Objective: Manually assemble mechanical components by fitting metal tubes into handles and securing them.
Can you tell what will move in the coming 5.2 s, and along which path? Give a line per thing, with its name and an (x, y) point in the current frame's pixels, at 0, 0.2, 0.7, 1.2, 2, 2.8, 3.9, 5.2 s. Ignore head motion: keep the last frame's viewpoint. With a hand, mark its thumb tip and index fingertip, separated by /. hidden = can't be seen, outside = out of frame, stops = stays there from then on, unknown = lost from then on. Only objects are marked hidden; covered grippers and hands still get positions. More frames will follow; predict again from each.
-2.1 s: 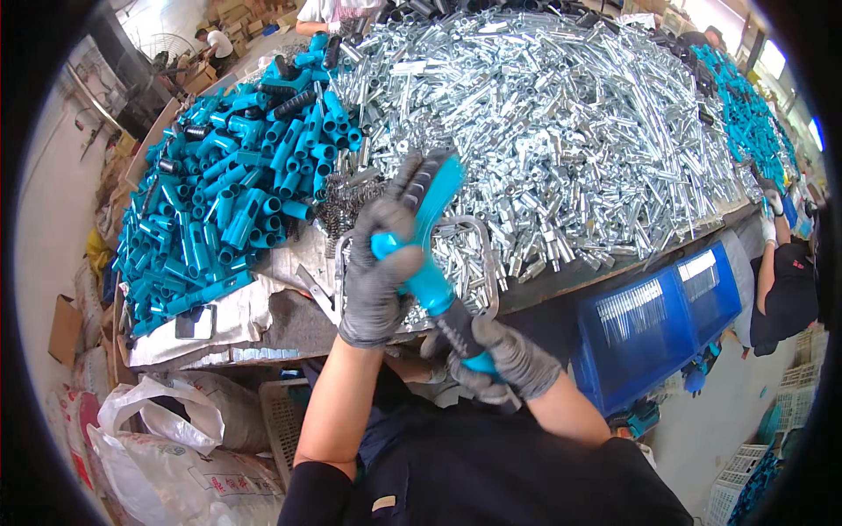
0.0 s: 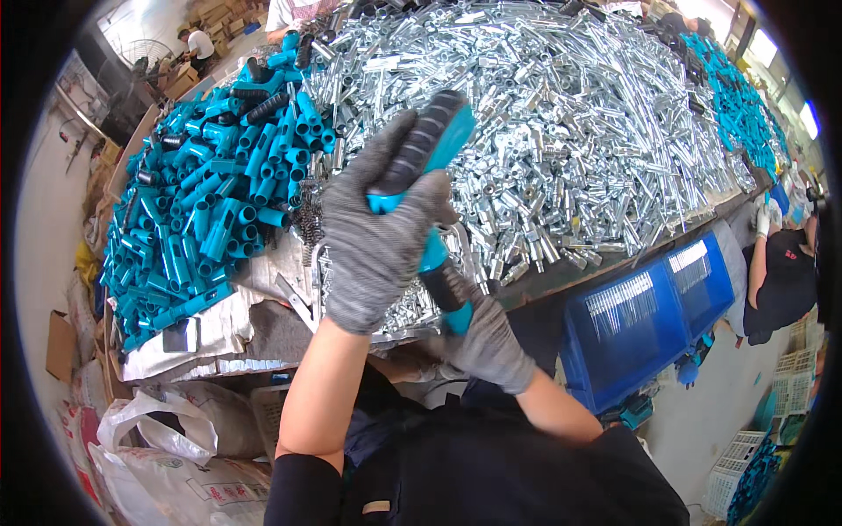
teal and black pistol-grip handle assembly: (424, 230) (459, 211) (592, 317) (569, 306) (561, 312) (563, 308) (517, 391) (431, 381)
small metal nozzle fitting: hidden hidden hidden (440, 307) (433, 329) (429, 329) hidden hidden
left hand: (460, 185)/(444, 134) (480, 174)/(476, 144) (397, 169)/(371, 163) (433, 319)/(422, 290) (438, 345)/(440, 311) (451, 346)/(442, 295) (446, 395)/(450, 379) (419, 362)/(412, 351)
right hand: (439, 324)/(438, 321) (443, 328)/(442, 309) (547, 295)/(513, 275) (498, 309)/(483, 291) (497, 320)/(479, 302) (507, 308)/(491, 297) (512, 382)/(496, 383) (427, 390)/(429, 379)

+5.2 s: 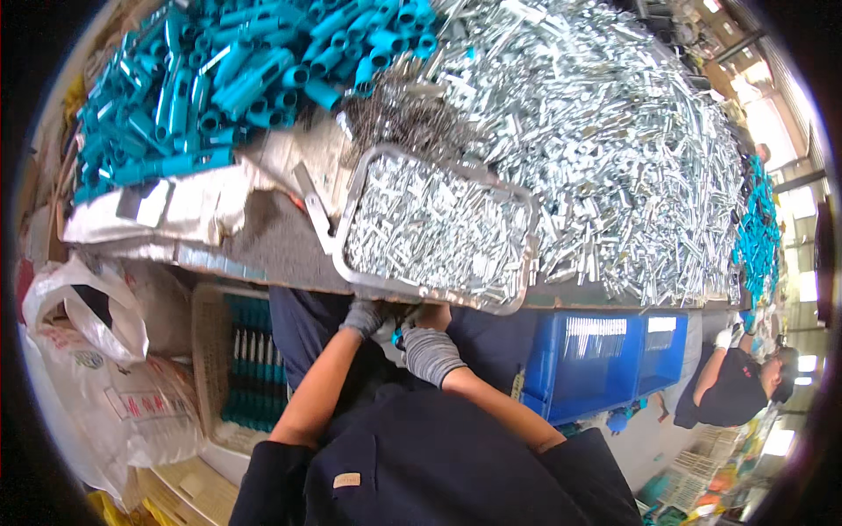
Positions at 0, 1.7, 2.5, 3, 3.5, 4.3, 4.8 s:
left hand: (388, 311)/(382, 296) (386, 305)/(391, 292) (410, 302)/(403, 291) (415, 304)/(405, 292) (415, 306)/(406, 296) (437, 307)/(406, 304) (461, 305)/(435, 290)
right hand: (401, 348)/(406, 337) (406, 304)/(401, 288) (413, 299)/(414, 295) (415, 301)/(414, 298) (413, 304)/(409, 301) (399, 338)/(409, 311) (398, 340)/(415, 315)

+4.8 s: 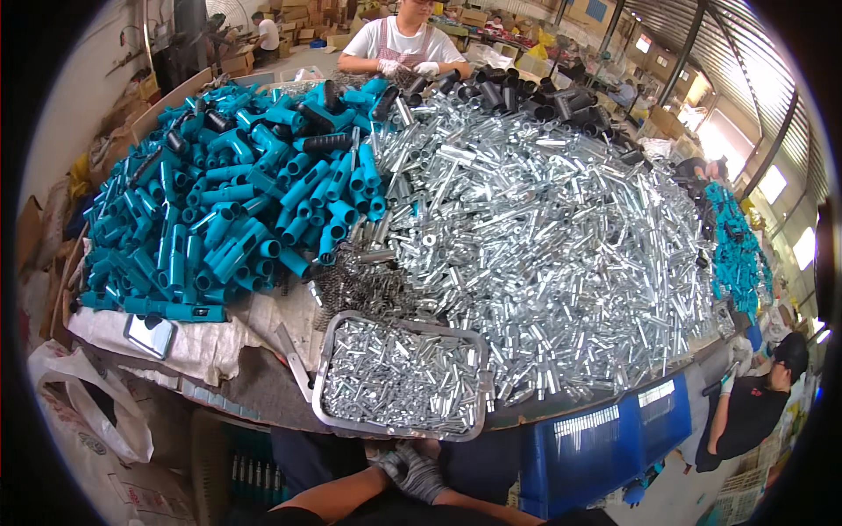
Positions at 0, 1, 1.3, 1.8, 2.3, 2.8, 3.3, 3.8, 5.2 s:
teal and black pistol-grip handle assembly: hidden (342, 487) (197, 517) (252, 464) (309, 433) hidden hidden hidden hidden
left hand: (440, 430)/(415, 419) (361, 502)/(355, 485) (170, 482)/(195, 490) (236, 446)/(230, 450) (283, 428)/(278, 427) (215, 417)/(204, 405) (379, 224)/(375, 212) (397, 182)/(383, 176) (454, 416)/(453, 398)
right hand: (388, 464)/(402, 442) (427, 420)/(413, 426) (437, 434)/(422, 436) (452, 439)/(439, 434) (447, 457)/(438, 447) (511, 417)/(487, 423) (479, 394)/(488, 389) (480, 400)/(488, 403) (492, 397)/(472, 381)

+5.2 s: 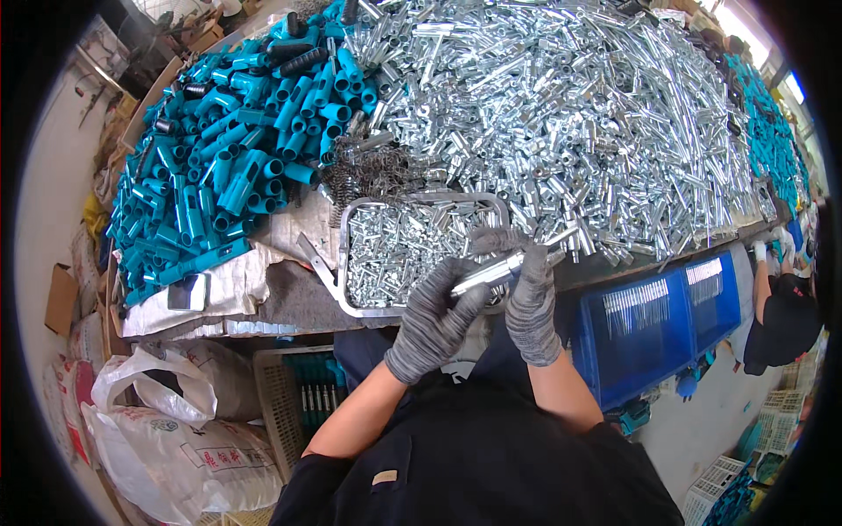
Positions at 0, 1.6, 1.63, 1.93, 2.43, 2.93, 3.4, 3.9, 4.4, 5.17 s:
slotted metal tube: (487, 274) (403, 249) (402, 249) (402, 247) (402, 251) (402, 252) (429, 275) (436, 271) (403, 241) (407, 245)
coil spring: hidden hidden hidden (486, 98) (451, 99) (445, 110) (469, 251) hidden hidden hidden
left hand: (472, 285)/(474, 267) (406, 263)/(401, 253) (406, 263)/(401, 254) (410, 263)/(403, 255) (408, 264)/(401, 257) (408, 266)/(402, 257) (438, 296)/(426, 263) (444, 285)/(438, 277) (402, 254)/(408, 261) (413, 262)/(415, 264)
right hand: (512, 259)/(493, 246) (482, 108)/(486, 105) (481, 107)/(486, 105) (501, 102)/(505, 97) (474, 98)/(474, 96) (457, 116)/(458, 108) (471, 272)/(455, 245) (530, 334)/(519, 325) (601, 320)/(602, 317) (621, 313)/(617, 312)

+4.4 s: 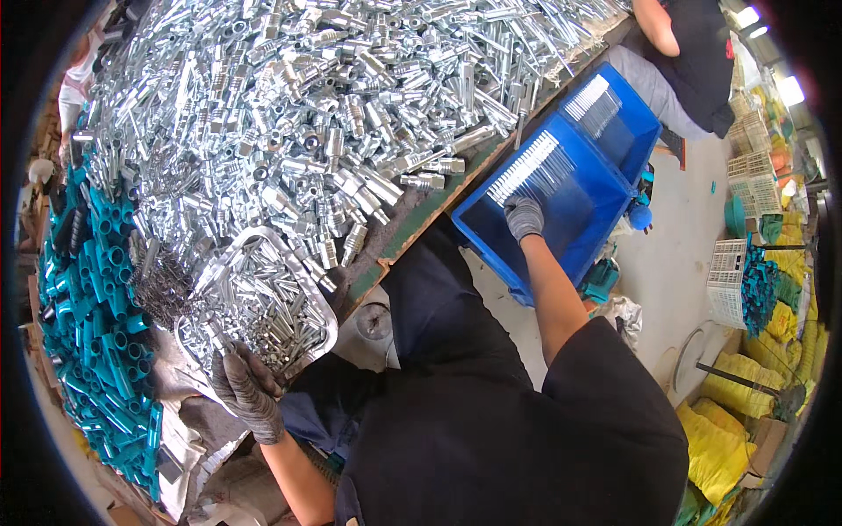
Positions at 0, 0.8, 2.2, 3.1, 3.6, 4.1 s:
slotted metal tube: (218, 339) (219, 347) (264, 374) (259, 356) (254, 352) (241, 342)
thin metal rod: hidden (517, 215) (267, 330) (262, 313) (252, 314) (231, 307)
left hand: (223, 356)/(240, 346) (230, 362)/(242, 350) (268, 390)/(262, 375) (265, 369)/(260, 356) (260, 369)/(264, 358) (242, 350)/(245, 335)
right hand: (509, 208)/(509, 204) (521, 198)/(517, 199) (261, 294)/(264, 291) (255, 270)/(262, 269) (244, 328)/(241, 310) (223, 298)/(231, 265)

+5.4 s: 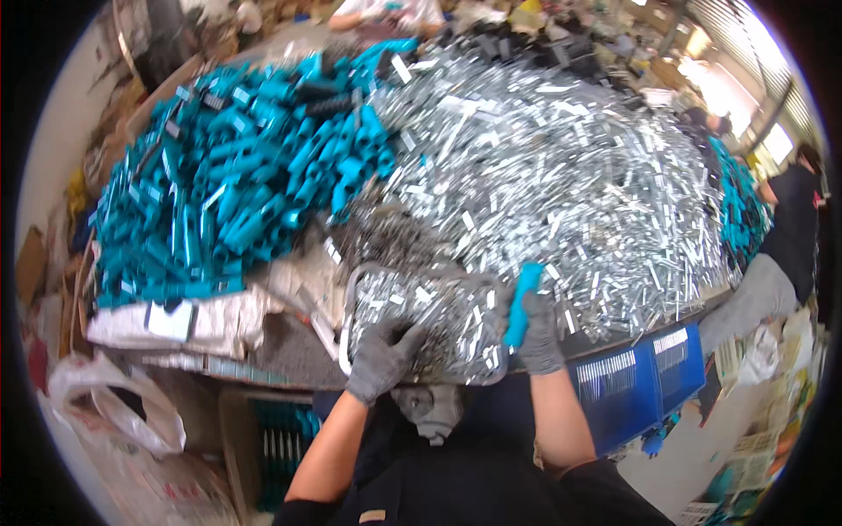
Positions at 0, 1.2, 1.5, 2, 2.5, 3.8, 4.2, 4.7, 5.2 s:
slotted metal tube: (414, 329) (414, 324) (414, 326) (417, 325) (416, 328) (417, 327) (415, 324) (389, 344) (443, 353)
thin metal rod: hidden (435, 300) (436, 304) (436, 305) (436, 306) (437, 306) (437, 302) (414, 323) hidden
teal plastic sleeve: (522, 305) (530, 316) (525, 313) (497, 323) (511, 328) (512, 330) (513, 329) (489, 323) (496, 327)
left hand: (419, 330)/(415, 333) (407, 331)/(410, 341) (410, 332)/(411, 345) (409, 330)/(408, 344) (412, 333)/(412, 343) (413, 333)/(414, 342) (412, 331)/(413, 339) (418, 333)/(415, 335) (430, 358)/(422, 364)
right hand: (525, 291)/(501, 292) (559, 294)/(507, 310) (553, 291)/(499, 304) (505, 317)/(494, 290) (530, 310)/(511, 295) (534, 306)/(507, 293) (534, 307)/(508, 292) (508, 321)/(503, 295) (515, 306)/(512, 303)

